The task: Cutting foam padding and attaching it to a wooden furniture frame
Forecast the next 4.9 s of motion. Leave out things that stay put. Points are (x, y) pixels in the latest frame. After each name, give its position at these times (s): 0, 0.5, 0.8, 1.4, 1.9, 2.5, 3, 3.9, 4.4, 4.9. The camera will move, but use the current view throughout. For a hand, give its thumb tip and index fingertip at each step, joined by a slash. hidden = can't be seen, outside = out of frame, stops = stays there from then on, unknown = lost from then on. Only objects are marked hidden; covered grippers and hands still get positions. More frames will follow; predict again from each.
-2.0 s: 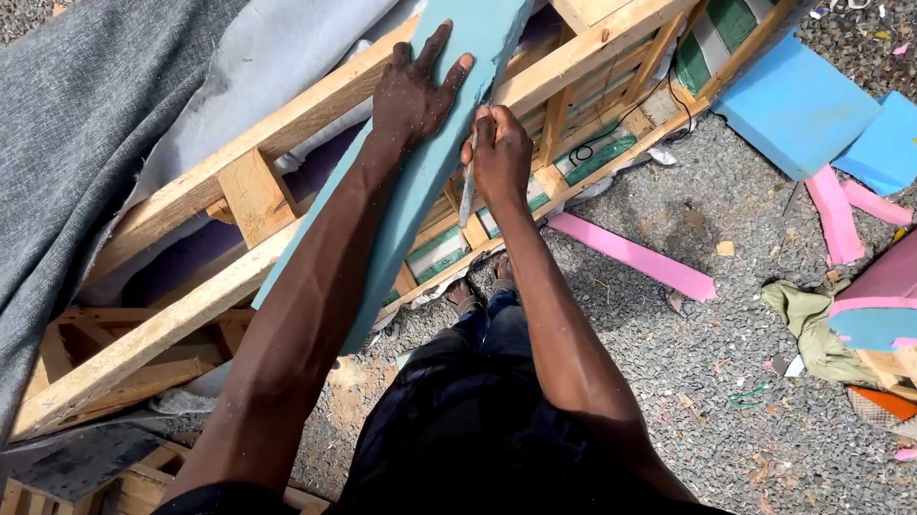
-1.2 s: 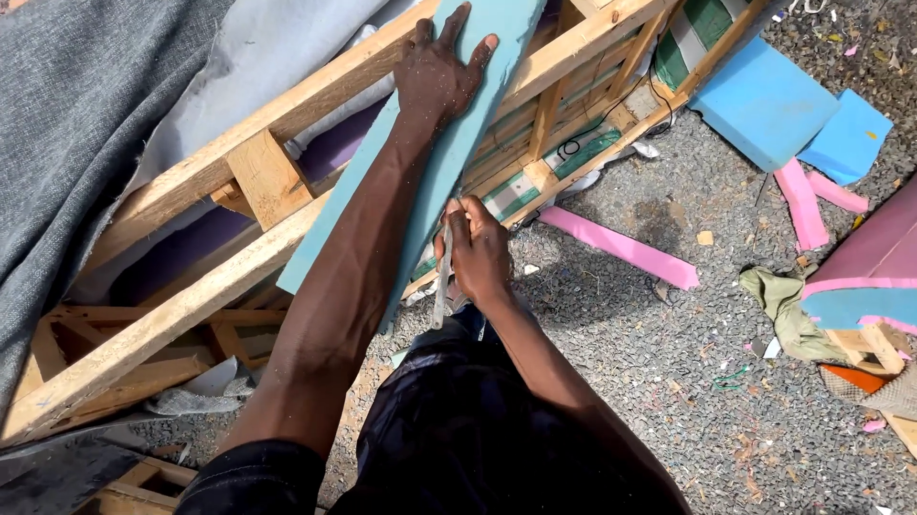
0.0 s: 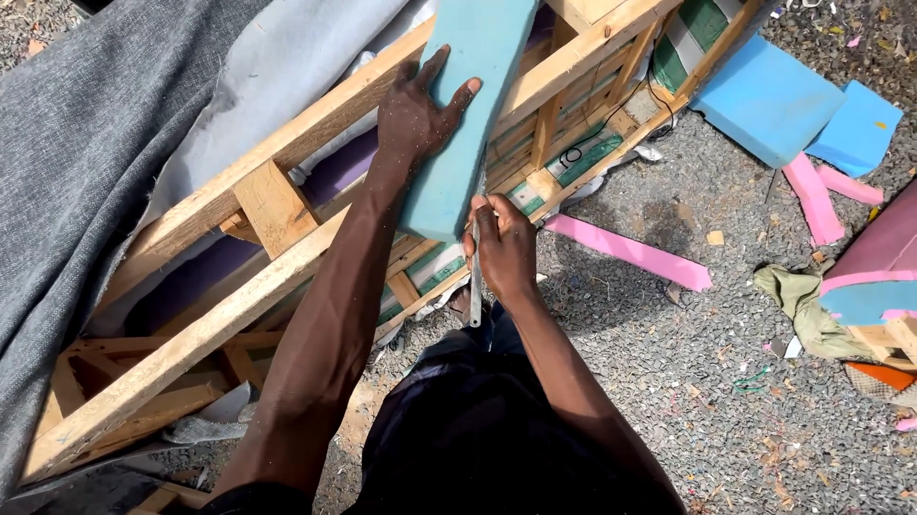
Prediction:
long light-blue foam strip: (480, 50) (476, 61) (463, 60) (464, 43) (464, 42) (468, 38) (467, 18) (420, 69) (327, 237) (226, 243)
long thin metal blade: (477, 243) (474, 274) (453, 287) (408, 302) hidden hidden (433, 353) (617, 215) (596, 36) (501, 26)
left hand: (476, 81)/(443, 46) (475, 84)/(438, 48) (476, 81)/(438, 47) (471, 82)/(434, 50) (472, 78)/(431, 47) (473, 79)/(431, 48) (472, 78)/(433, 47) (427, 186)/(382, 62) (345, 368)/(275, 260) (111, 475)/(8, 387)
right hand: (476, 200)/(466, 214) (465, 231)/(455, 246) (453, 242)/(444, 257) (415, 271)/(410, 271) (367, 304)/(358, 305) (352, 325)/(341, 321) (430, 346)/(438, 340) (608, 214)/(606, 223) (578, 23)/(559, 62) (431, 19)/(476, 56)

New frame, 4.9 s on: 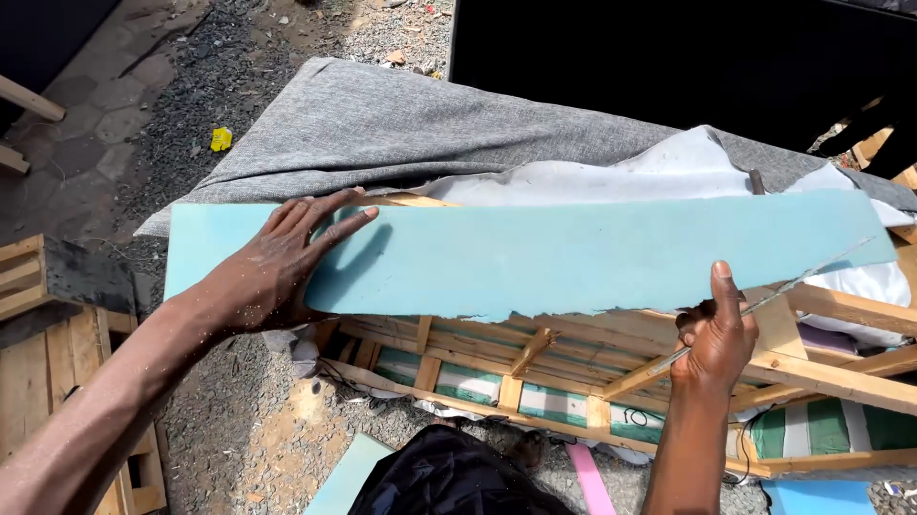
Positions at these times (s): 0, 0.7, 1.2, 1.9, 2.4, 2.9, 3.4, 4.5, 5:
long light-blue foam strip: (523, 257) (406, 221) (446, 214) (471, 222) (447, 220) (442, 224) (472, 221) (541, 220) (449, 219)
long thin metal blade: (752, 306) (625, 374) (721, 366) (801, 380) (802, 283) (776, 282) (677, 227) (645, 280) (652, 294)
left hand: (307, 290)/(371, 212) (235, 254)/(276, 162) (615, 297)/(628, 234) (712, 274)/(699, 206) (676, 230)/(673, 184) (667, 231)/(660, 205) (688, 212)/(673, 192) (674, 197)/(663, 179) (639, 257)/(624, 226)
right hand: (715, 268)/(718, 304) (583, 368)/(575, 375) (713, 376)/(705, 362) (796, 411)/(777, 394) (779, 336)/(769, 313) (771, 324)/(754, 322) (677, 269)/(664, 277) (647, 313)/(628, 311) (650, 315)/(636, 319)

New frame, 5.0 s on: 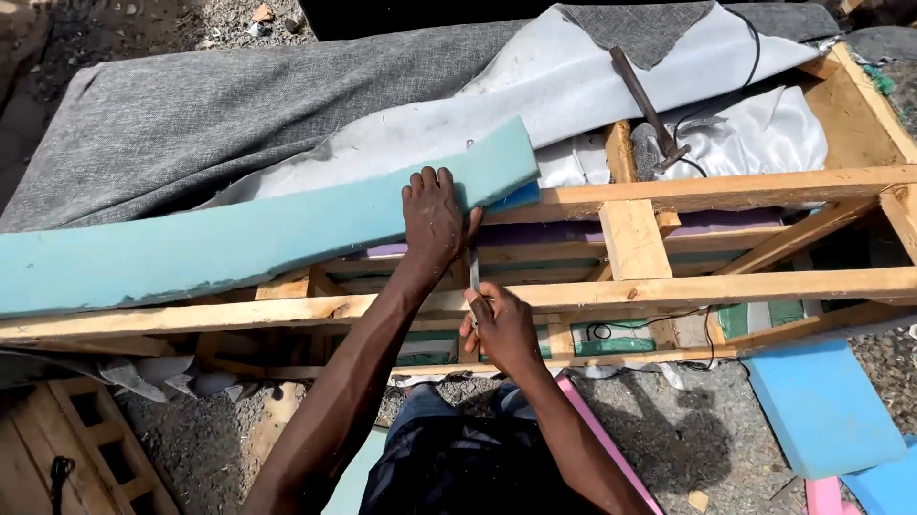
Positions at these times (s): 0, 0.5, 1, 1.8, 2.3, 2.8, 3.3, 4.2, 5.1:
long light-blue foam strip: (229, 246) (281, 280) (262, 290) (259, 295) (291, 299) (290, 290) (272, 291) (263, 290) (353, 290)
long thin metal blade: (474, 265) (534, 324) (558, 292) (503, 326) (561, 278) (529, 325) (545, 295) (499, 341) hidden
left hand: (477, 214)/(446, 185) (531, 262)/(528, 247) (555, 276)/(558, 257) (540, 259)/(527, 275) (549, 263)/(525, 282) (558, 251)/(563, 251) (549, 266)/(555, 251) (549, 238)/(551, 232) (540, 244)/(537, 239)
right hand: (469, 294)/(468, 296) (522, 367)/(507, 371) (534, 335)/(523, 332) (486, 351)/(473, 351) (504, 332)/(495, 334) (507, 346)/(495, 347) (508, 341)/(494, 343) (482, 364)/(470, 368) (509, 326)/(503, 325)

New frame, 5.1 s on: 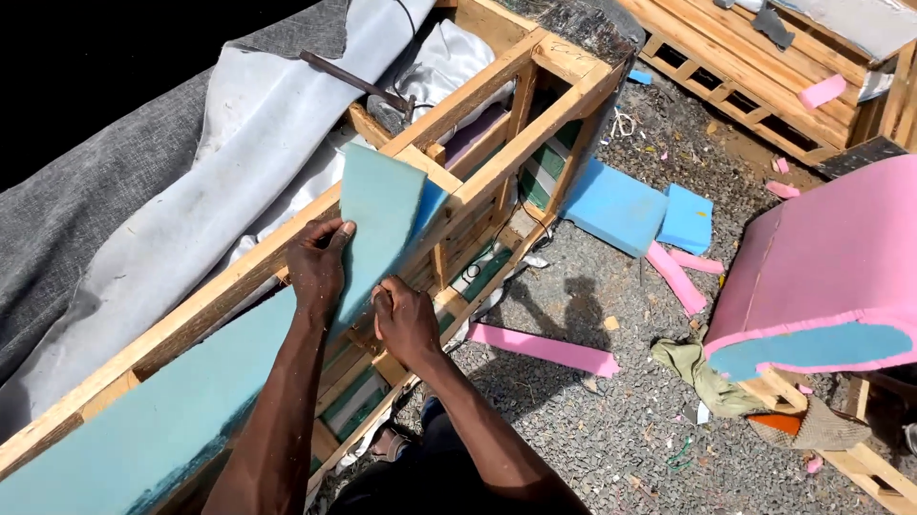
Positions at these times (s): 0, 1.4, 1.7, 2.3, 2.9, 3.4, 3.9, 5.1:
long light-blue foam strip: (222, 383) (153, 432) (170, 426) (179, 419) (161, 428) (144, 445) (161, 432) (157, 435)
long thin metal blade: hidden hidden (365, 288) (346, 235) (348, 258) (338, 277) (343, 316) (332, 385)
left hand: (352, 224)/(348, 223) (328, 219)/(330, 214) (347, 220)/(339, 214) (353, 244)/(351, 235) (336, 245)/(342, 241) (329, 242)/(326, 238) (322, 242)/(321, 239) (323, 274)/(315, 258)
right hand: (377, 296)/(374, 302) (375, 310)/(366, 323) (375, 330)/(369, 345) (379, 312)/(371, 323) (373, 324)/(370, 336) (355, 330)/(353, 346) (352, 361)/(352, 372) (333, 430)/(330, 439)

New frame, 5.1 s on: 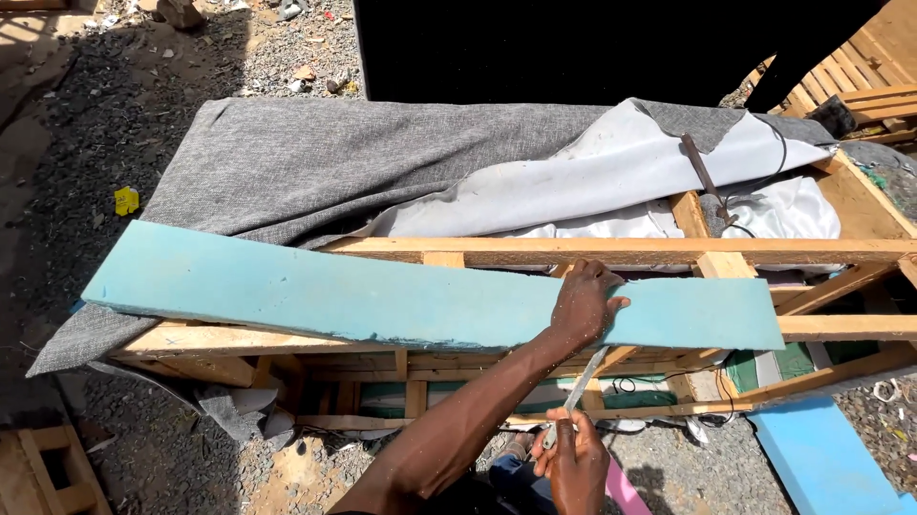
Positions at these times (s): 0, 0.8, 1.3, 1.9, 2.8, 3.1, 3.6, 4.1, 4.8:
long light-blue foam strip: (430, 305) (433, 308) (398, 310) (402, 304) (412, 309) (418, 310) (396, 301) (378, 312) (466, 303)
long thin metal blade: (585, 379) (588, 378) (605, 347) (547, 384) (523, 392) (567, 317) (543, 307) (485, 382) (534, 398)
left hand: (631, 298)/(622, 282) (629, 299)/(619, 285) (628, 300)/(624, 290) (625, 287)/(614, 281) (574, 299)/(568, 288) (570, 300)/(567, 295) (558, 289)/(557, 286) (552, 274)/(548, 271) (579, 293)/(567, 281)
right hand: (563, 411)/(545, 414) (572, 407)/(556, 402) (579, 383)/(564, 385) (530, 421)/(514, 427) (502, 429)/(482, 435) (536, 373)/(521, 378) (518, 371)/(506, 376) (481, 390)/(467, 402) (521, 434)/(503, 441)

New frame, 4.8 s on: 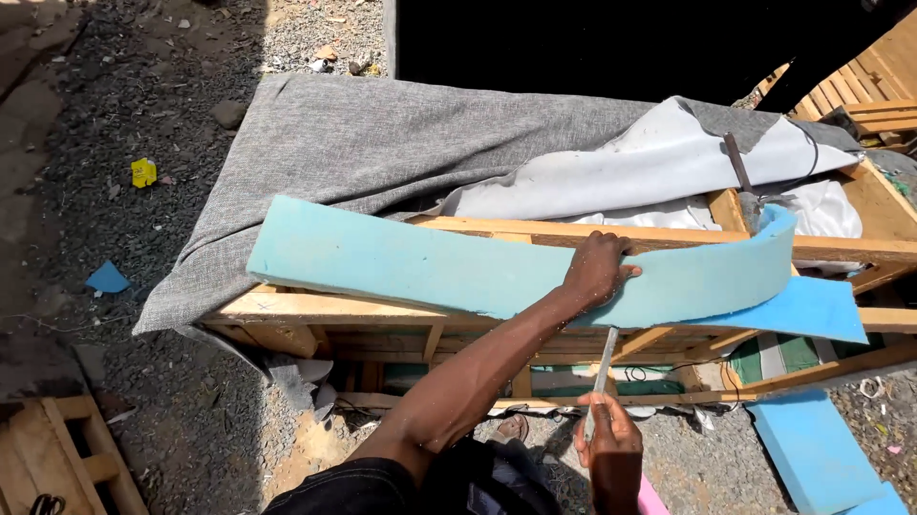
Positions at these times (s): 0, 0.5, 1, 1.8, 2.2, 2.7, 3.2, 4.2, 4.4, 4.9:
long light-blue foam strip: (523, 279) (522, 280) (523, 280) (507, 277) (549, 289) (542, 302) (544, 295) (548, 285) (550, 280) (587, 285)
long thin metal blade: (605, 365) (601, 330) (576, 348) (552, 354) (619, 335) (588, 367) (576, 352) (550, 355) (547, 366) (576, 353)
left hand: (637, 272)/(625, 261) (630, 267)/(620, 259) (621, 253)/(614, 247) (583, 259)/(552, 247) (617, 260)/(599, 255) (617, 272)/(603, 272) (617, 264)/(606, 266) (603, 246)/(596, 249) (603, 231)/(595, 236) (585, 268)/(568, 254)
right hand: (594, 398)/(574, 405) (591, 362)/(575, 369) (571, 361)/(555, 373) (547, 391)/(527, 402) (610, 366)/(592, 373) (586, 389)/(566, 397) (567, 381)/(549, 391) (549, 349)/(533, 362) (542, 391)/(525, 410) (570, 383)/(553, 398)

